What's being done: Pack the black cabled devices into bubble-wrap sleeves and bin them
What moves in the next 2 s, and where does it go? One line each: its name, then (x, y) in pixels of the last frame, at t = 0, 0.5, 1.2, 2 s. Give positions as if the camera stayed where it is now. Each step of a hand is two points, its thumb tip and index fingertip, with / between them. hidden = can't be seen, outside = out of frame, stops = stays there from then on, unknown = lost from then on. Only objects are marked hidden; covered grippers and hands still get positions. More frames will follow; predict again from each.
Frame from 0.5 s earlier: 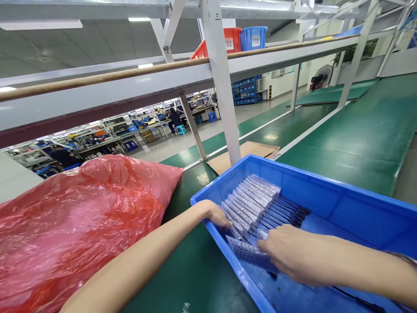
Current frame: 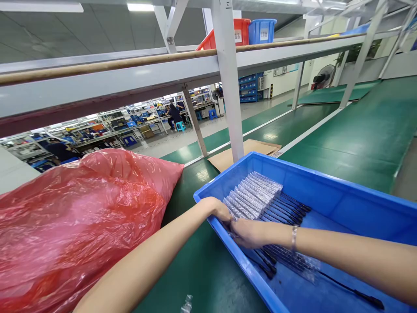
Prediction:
black cabled device in bubble-wrap sleeve: (298, 262) (289, 248) (294, 223) (296, 205)
left hand: (235, 223)/(228, 221) (229, 227)/(224, 234) (230, 219)/(237, 214) (240, 210)/(246, 203)
right hand: (229, 245)/(231, 239) (310, 265)/(319, 264) (313, 229)/(319, 233) (308, 211)/(324, 217)

